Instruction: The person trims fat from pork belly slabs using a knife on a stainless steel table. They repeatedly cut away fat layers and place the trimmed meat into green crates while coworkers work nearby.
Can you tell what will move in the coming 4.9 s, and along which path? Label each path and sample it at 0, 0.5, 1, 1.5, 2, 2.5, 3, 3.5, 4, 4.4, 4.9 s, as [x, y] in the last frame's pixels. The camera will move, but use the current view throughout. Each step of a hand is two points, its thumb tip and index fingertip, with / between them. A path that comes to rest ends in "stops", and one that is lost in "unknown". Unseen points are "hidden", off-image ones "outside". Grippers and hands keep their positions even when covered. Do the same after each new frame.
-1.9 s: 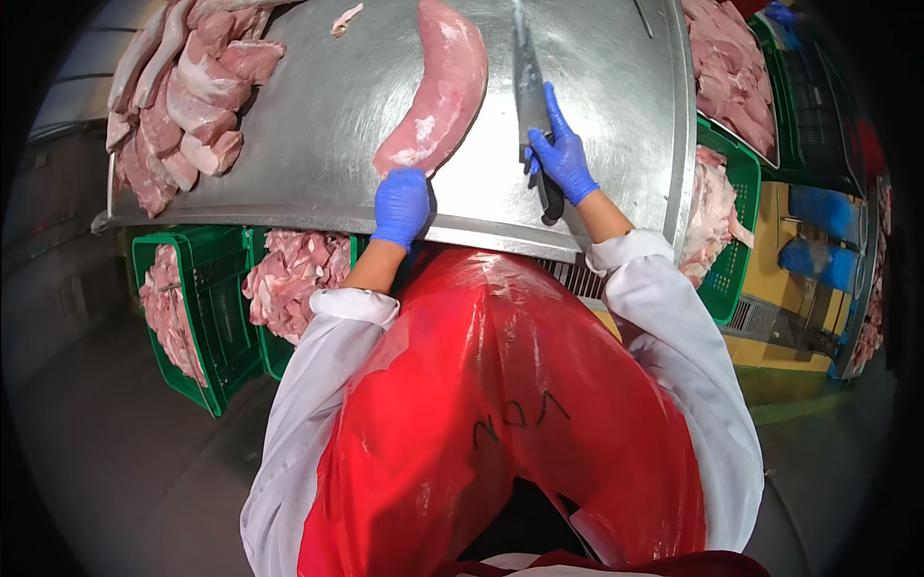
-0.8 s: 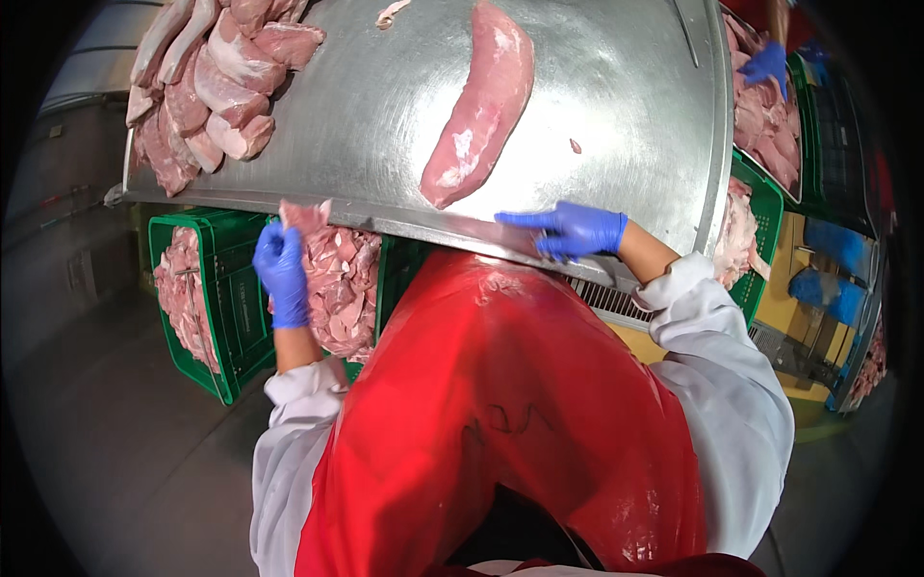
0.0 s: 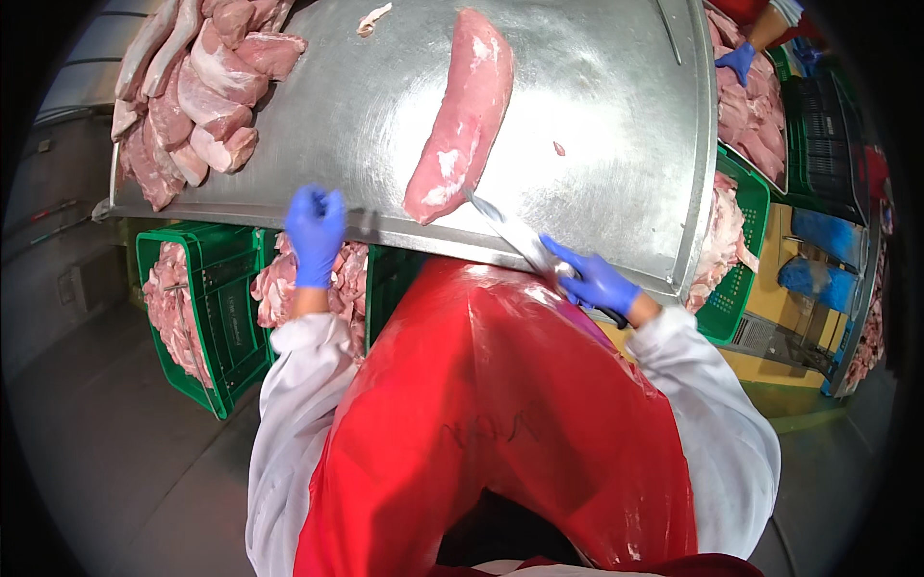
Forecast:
large black-handled knife: [537, 254] [468, 134] [462, 168] [494, 219] [423, 235] [610, 145] [603, 94] [520, 163] [499, 150] [596, 179] [487, 186]
lean pink pork loin: [471, 115] [478, 106] [478, 110] [470, 114] [470, 115] [506, 114] [545, 93] [536, 96] [536, 96] [540, 101] [531, 101]
thin pork trimming: hidden hidden [429, 154] [415, 176] [318, 241] hidden hidden hidden hidden hidden hidden
left hand: [336, 193]/[325, 195] [435, 152]/[428, 158] [428, 152]/[429, 163] [411, 165]/[411, 174] [282, 240]/[284, 250] [501, 211]/[499, 188] [470, 133]/[460, 89] [345, 136]/[329, 122] [328, 67]/[317, 56] [504, 123]/[490, 107] [443, 93]/[437, 95]
right hand: [563, 279]/[543, 237] [478, 156]/[469, 114] [478, 185]/[462, 151] [511, 226]/[477, 189] [456, 249]/[416, 219] [602, 169]/[626, 133] [596, 108]/[620, 76] [521, 193]/[537, 149] [495, 169]/[512, 132] [588, 212]/[614, 168] [487, 197]/[493, 153]

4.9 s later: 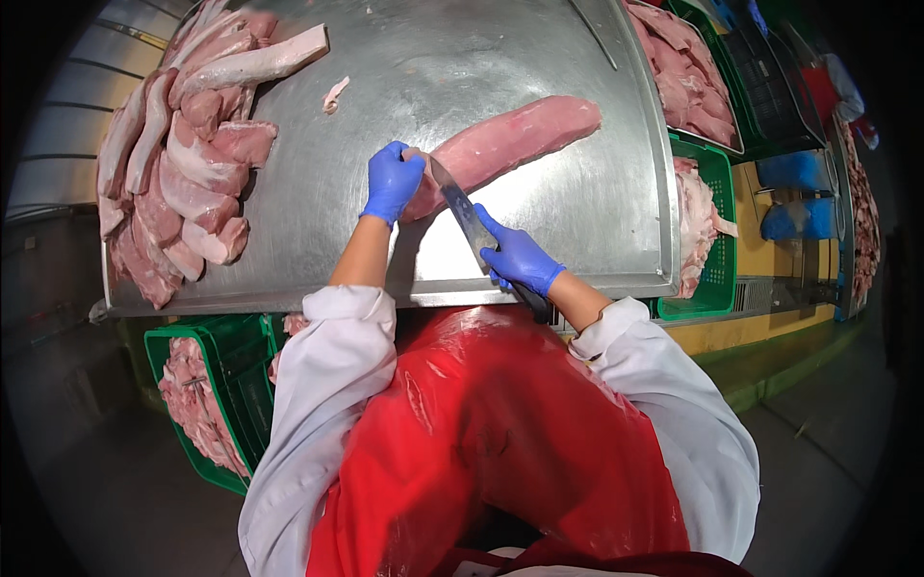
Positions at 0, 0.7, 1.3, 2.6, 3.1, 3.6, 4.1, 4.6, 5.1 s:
large black-handled knife: [476, 231] [463, 162] [418, 244] [633, 256] [690, 275] [698, 264] [666, 253] [591, 213] [585, 245]
lean pink pork loin: [497, 144] [500, 139] [501, 143] [565, 111] [552, 126] [731, 55] hidden hidden hidden
oval pork slice: [416, 157] [412, 186] [333, 258] hidden hidden hidden hidden hidden hidden
left hand: [417, 154]/[411, 157] [414, 198]/[397, 180] [300, 273]/[293, 261] [558, 56]/[558, 56] [547, 154]/[523, 112] [748, 22]/[727, 27] [529, 157]/[517, 132] [224, 156]/[199, 173] [162, 154]/[139, 153]
right hand: [479, 241]/[474, 200] [469, 178]/[463, 138] [443, 254]/[408, 225] [627, 297]/[649, 260] [679, 308]/[701, 281] [687, 299]/[709, 270] [659, 287]/[679, 259] [594, 249]/[608, 205] [572, 279]/[593, 254]

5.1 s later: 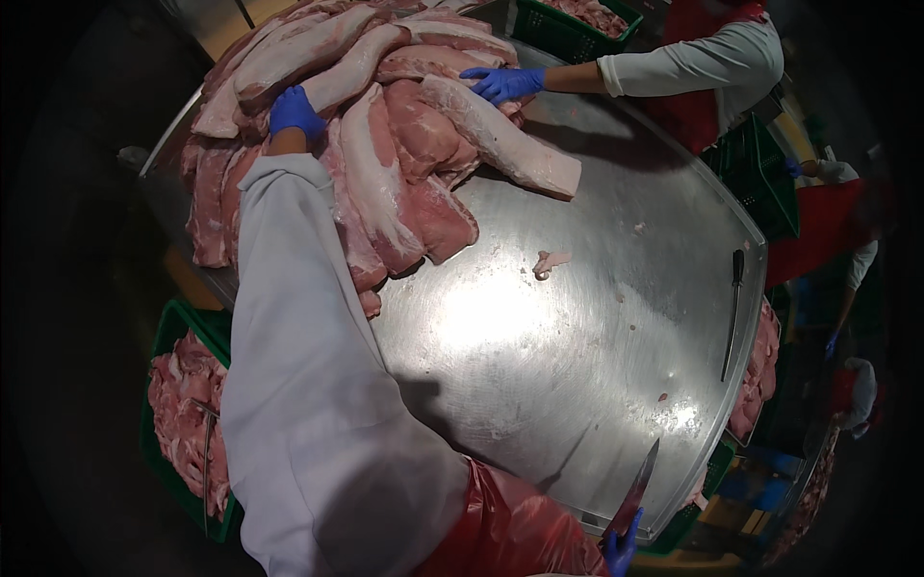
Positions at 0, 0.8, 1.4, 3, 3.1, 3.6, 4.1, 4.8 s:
large black-handled knife: [630, 508] [616, 510] [646, 512] [656, 425] [655, 420] [663, 355] [643, 377] [637, 395]
fat-covered pork loin: [351, 69] [371, 137] [616, 409] [572, 413] [573, 411] [592, 418] [593, 418] [603, 389]
left hand: [323, 119]/[300, 88] [358, 195]/[356, 183] [563, 436]/[582, 380] [629, 354]/[625, 314] [628, 351]/[626, 312] [634, 352]/[647, 315] [631, 350]/[640, 311] [602, 372]/[612, 329]
right hand: [611, 528]/[629, 513] [597, 536]/[629, 516] [629, 530]/[655, 514] [650, 439]/[661, 418] [651, 432]/[664, 410] [659, 367]/[671, 338] [637, 393]/[653, 359] [635, 412]/[650, 379]

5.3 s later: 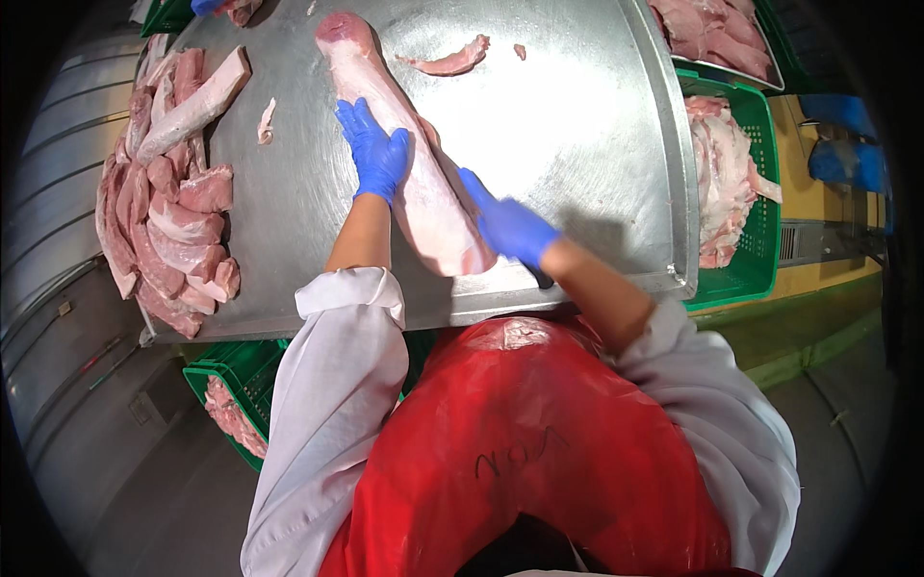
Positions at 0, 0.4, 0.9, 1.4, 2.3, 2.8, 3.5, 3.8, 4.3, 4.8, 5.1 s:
large black-handled knife: [474, 202] [543, 225] [458, 223] [453, 192] [527, 306] [649, 303] [670, 205] [602, 170] [554, 197] [532, 216] [546, 221]
fat-covered pork loin: [401, 156] [376, 128] [373, 134] [370, 137] [334, 106] stops
curved pork strip: [452, 62] [452, 62] [452, 62] [452, 62] [452, 62] [472, 54] [293, 265] [210, 373] hidden hidden hidden
left hand: [405, 129]/[356, 99] [396, 130]/[347, 100] [406, 181]/[362, 153] [409, 178]/[372, 147] [342, 149]/[314, 129] [500, 84]/[461, 40] [293, 273]/[298, 266] [232, 376]/[232, 379] [336, 341]/[310, 345] [355, 385]/[339, 387] [301, 295]/[273, 284]
right hand: [485, 216]/[470, 168] [553, 261]/[548, 204] [473, 258]/[472, 205] [463, 218]/[457, 166] [555, 338]/[542, 287] [646, 347]/[676, 299] [669, 248]/[687, 200] [612, 209]/[613, 149] [577, 233]/[556, 170] [553, 254]/[542, 190] [565, 269]/[571, 201]

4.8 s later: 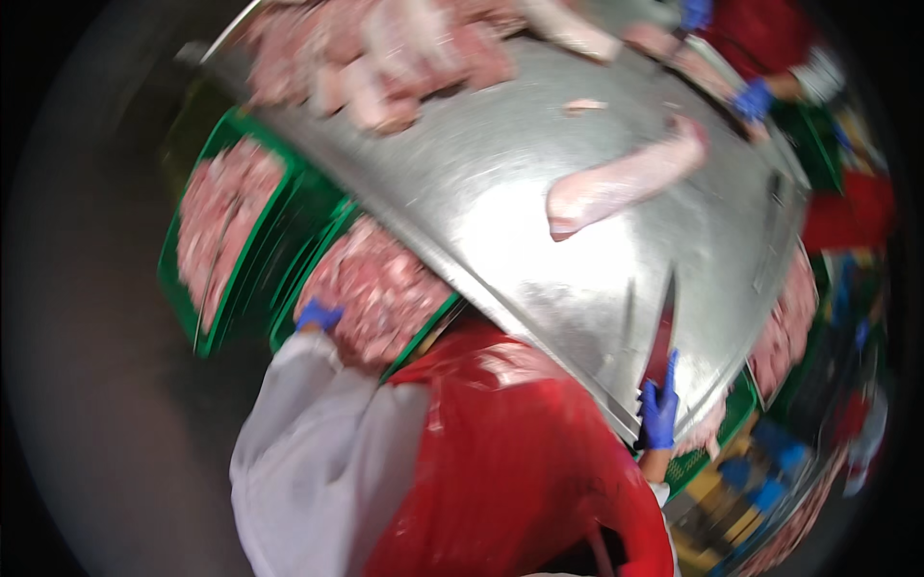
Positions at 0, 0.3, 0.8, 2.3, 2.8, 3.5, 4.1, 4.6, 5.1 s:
large black-handled knife: [660, 358] [667, 368] [639, 470] [681, 425] [683, 397] [681, 389] [693, 369] [674, 360] [673, 346]
fat-covered pork loin: [630, 179] [630, 179] [657, 152] [628, 298] [621, 295] [607, 287] [601, 297] [597, 298] [608, 293]
left hand: [344, 311]/[321, 295] [462, 221]/[449, 183] [664, 191]/[663, 152] [693, 339]/[700, 323] [688, 339]/[684, 322] [682, 349]/[680, 334] [684, 327]/[684, 318] [687, 338]/[685, 327] [701, 333]/[700, 327]
right hand: [650, 385]/[677, 353] [652, 397]/[685, 370] [613, 488]/[648, 484] [663, 434]/[688, 429] [667, 403]/[692, 401] [667, 393]/[688, 390] [676, 373]/[705, 370] [659, 380]/[684, 350] [663, 363]/[684, 328]

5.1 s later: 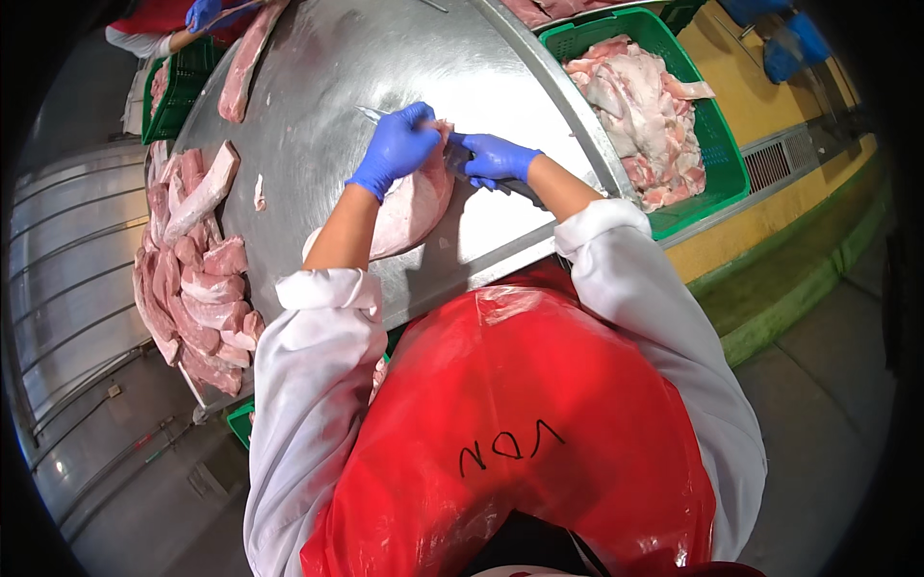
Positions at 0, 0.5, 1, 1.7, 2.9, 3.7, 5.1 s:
large black-handled knife: [459, 159] [466, 200] [428, 196] [406, 208] [347, 282] [326, 293] [430, 243]
fat-covered pork loin: [401, 216] [396, 204] [394, 195] [384, 196] [373, 198] stops
long strip of pork fat: [437, 138] [404, 119] [410, 130] [346, 182] [223, 321] [167, 395] [486, 181]
left hand: [426, 131]/[425, 128] [407, 95]/[411, 96] [428, 81]/[423, 92] [342, 96]/[348, 109] [107, 275]/[122, 266] [67, 395]/[68, 379] [429, 281]/[422, 273]
right hand: [473, 178]/[444, 138] [476, 210]/[453, 164] [439, 212]/[428, 164] [412, 230]/[408, 178] [347, 287]/[341, 246] [316, 294]/[316, 256] [470, 246]/[427, 233]

